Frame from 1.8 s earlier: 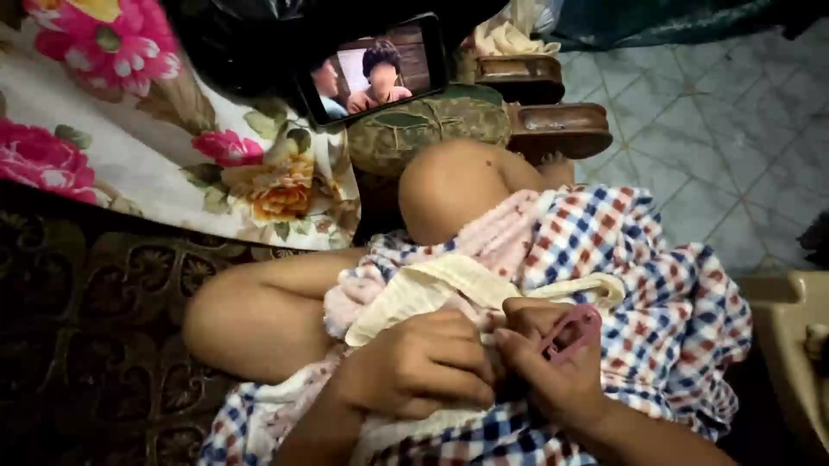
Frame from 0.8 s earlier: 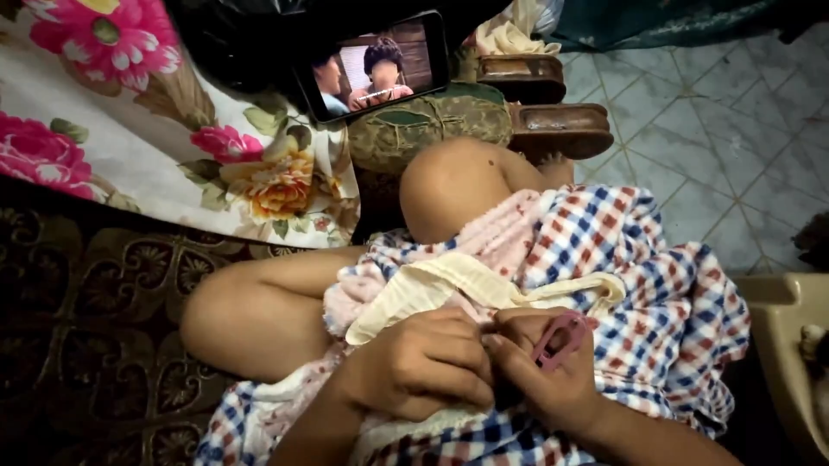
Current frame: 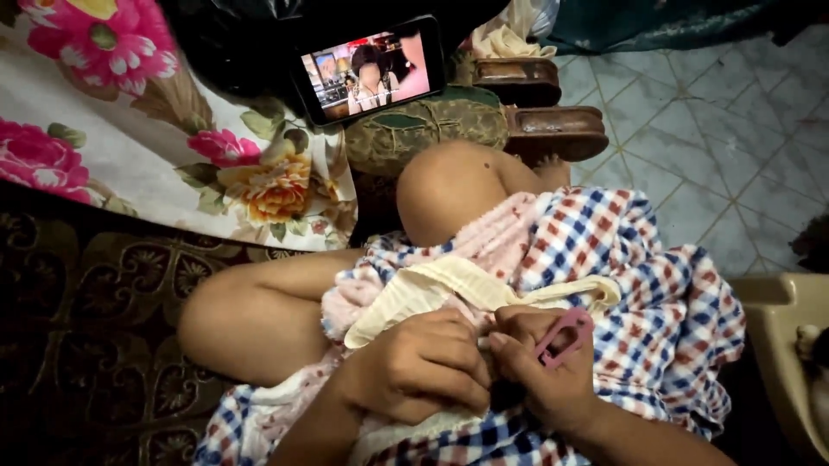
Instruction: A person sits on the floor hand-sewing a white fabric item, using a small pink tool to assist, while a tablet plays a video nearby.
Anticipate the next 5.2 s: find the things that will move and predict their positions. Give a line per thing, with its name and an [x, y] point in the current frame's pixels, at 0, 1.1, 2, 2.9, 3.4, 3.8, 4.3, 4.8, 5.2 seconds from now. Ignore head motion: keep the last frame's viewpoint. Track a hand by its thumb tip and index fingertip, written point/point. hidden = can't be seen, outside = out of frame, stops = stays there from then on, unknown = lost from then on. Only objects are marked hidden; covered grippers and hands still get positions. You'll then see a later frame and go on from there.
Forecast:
pink thread snips: [558, 342] [538, 340] [577, 409] [819, 446] [641, 348] [624, 346] stops
cream-white fabric strip: [434, 291] [430, 291] [399, 317] [456, 310] [457, 300] [450, 293] [445, 292] stops
left hand: [470, 403]/[475, 409] [464, 403]/[473, 408] outside/[503, 460] [559, 435]/[571, 409] [527, 399]/[525, 393] [521, 398]/[524, 398] stops
right hand: [495, 343]/[525, 376] [476, 339]/[513, 371] [592, 437]/[572, 398] outside/[733, 404] [618, 336]/[602, 369] [561, 332]/[587, 369] [550, 335]/[587, 373] [556, 339]/[589, 373] [556, 340]/[586, 373]

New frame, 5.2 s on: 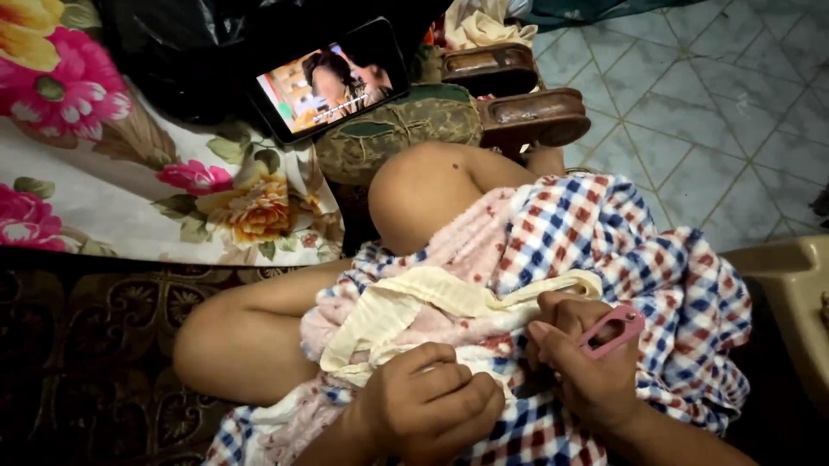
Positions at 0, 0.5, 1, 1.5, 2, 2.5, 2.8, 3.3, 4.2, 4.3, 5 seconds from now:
left hand: [495, 394]/[498, 395] [494, 393]/[495, 396] [496, 394]/[491, 399] [488, 393]/[493, 391] [491, 391]/[489, 393] [486, 389]/[486, 389] [486, 388]/[484, 389] [482, 383]/[483, 384] [479, 384]/[479, 384] [478, 386]/[480, 382] [474, 390]/[477, 384]
right hand: [538, 334]/[570, 366] [537, 325]/[564, 362] [526, 331]/[558, 363] [532, 335]/[562, 365] [522, 337]/[564, 365] [519, 341]/[557, 368] [524, 342]/[560, 366] [517, 338]/[557, 365] stops

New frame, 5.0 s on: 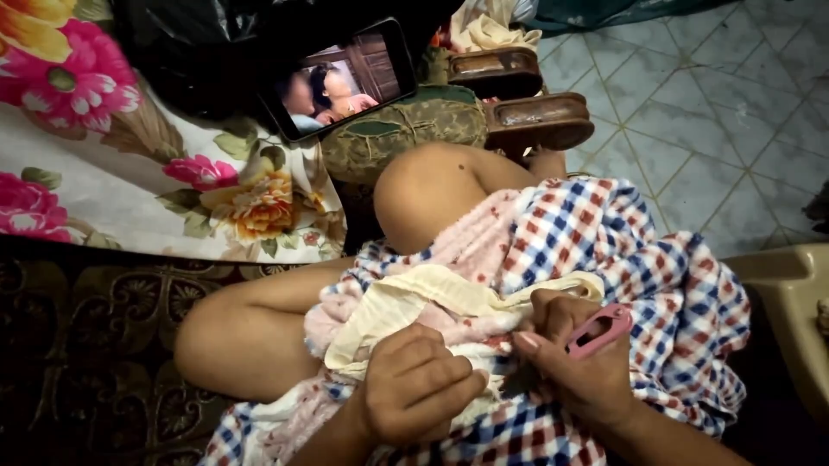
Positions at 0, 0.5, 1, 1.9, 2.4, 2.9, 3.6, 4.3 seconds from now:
left hand: [479, 387]/[482, 381] [477, 386]/[482, 384] [470, 390]/[477, 379] [470, 385]/[475, 378] [471, 369]/[472, 372] [472, 368]/[473, 373] [462, 365]/[467, 370] [462, 361]/[469, 372]
right hand: [521, 343]/[559, 364] [521, 339]/[561, 364] [524, 343]/[560, 361] [513, 351]/[553, 372] [520, 349]/[554, 368] [512, 357]/[552, 368] stops

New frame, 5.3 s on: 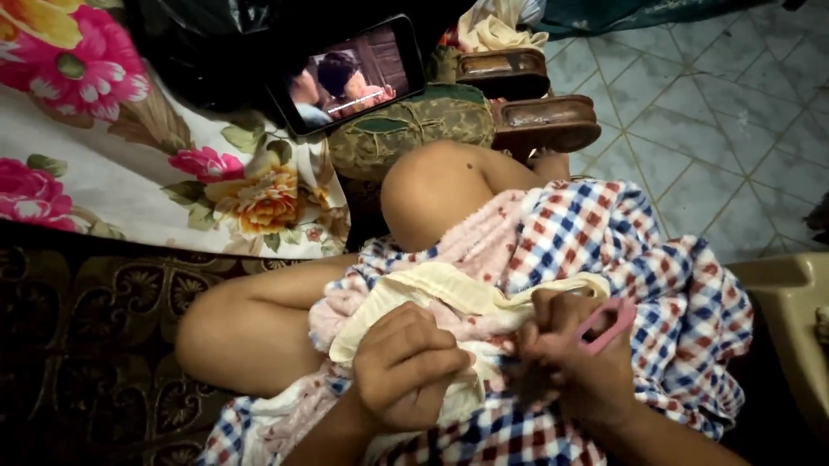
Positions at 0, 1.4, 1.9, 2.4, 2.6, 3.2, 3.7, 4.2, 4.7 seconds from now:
pink thread snips: [596, 331] [546, 336] [540, 340] [542, 339] [545, 341] [540, 343] [541, 338] [554, 319] [567, 317]
left hand: [458, 354]/[465, 362] [436, 401]/[450, 406] [434, 399]/[446, 410] [436, 397]/[444, 412] [436, 397]/[446, 408] [442, 397]/[448, 406] [439, 400]/[444, 407] [443, 395]/[448, 400] [469, 375]/[473, 380]
right hand: [535, 346]/[562, 354] [481, 341]/[524, 366] [478, 344]/[516, 373] [477, 342]/[512, 373] [481, 346]/[518, 374] [475, 348]/[518, 375] [475, 342]/[512, 370] [490, 327]/[518, 350] [518, 310]/[536, 339]

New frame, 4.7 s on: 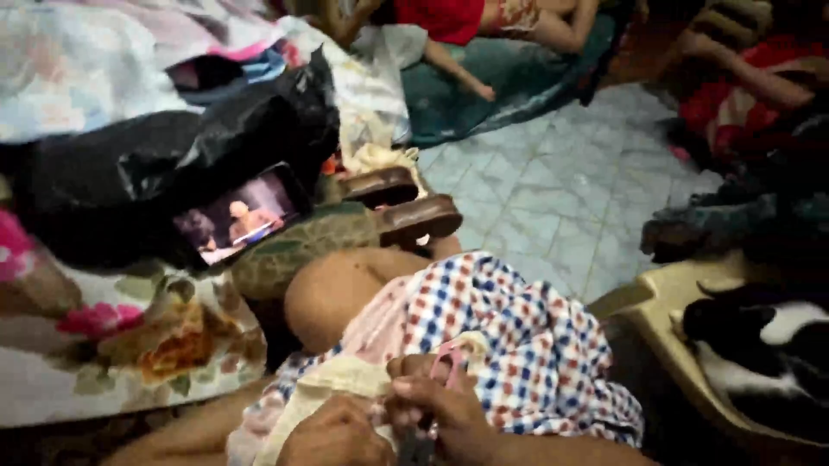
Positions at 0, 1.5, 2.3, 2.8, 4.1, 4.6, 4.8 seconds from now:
left hand: [376, 461]/[385, 465] [373, 446]/[384, 449] [376, 441]/[377, 450] [376, 433]/[372, 447] [381, 437]/[382, 450] [373, 444]/[378, 446] [383, 441]/[381, 454]

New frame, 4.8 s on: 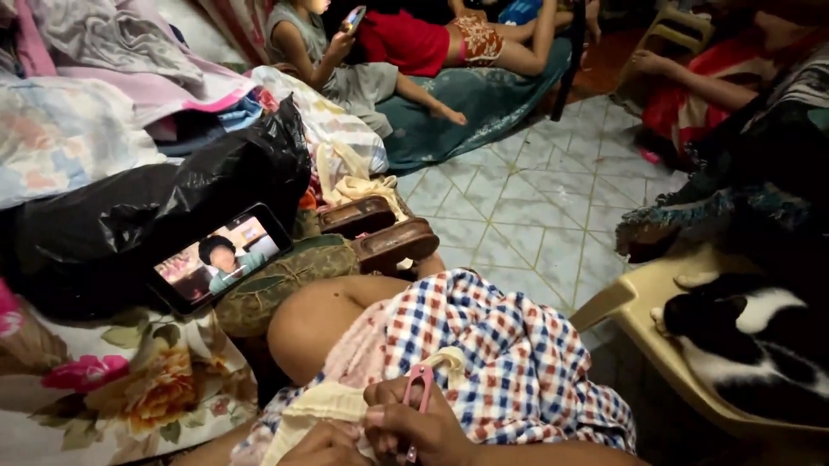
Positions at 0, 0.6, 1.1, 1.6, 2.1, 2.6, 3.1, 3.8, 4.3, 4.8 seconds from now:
pink thread snips: [416, 404] [417, 404] [418, 403] [418, 404] [426, 419] [399, 435] [395, 413] [375, 425] [377, 421] [373, 435]
cream-white fabric strip: [321, 408] [321, 406] [322, 406] [322, 406] [327, 408] [283, 424] [279, 427] [275, 431] stops
left hand: [367, 464]/outside [371, 458]/outside [370, 460]/outside [370, 458]/outside outside outside outside outside outside outside
right hand: [375, 416]/[401, 435] [374, 417]/[406, 431] [376, 416]/[406, 432] [375, 416]/[404, 438] [421, 359]/[418, 409] [392, 362]/[397, 398] [355, 438]/[379, 454] [337, 461]/[370, 464] [342, 451]/[361, 465] [334, 463]/outside

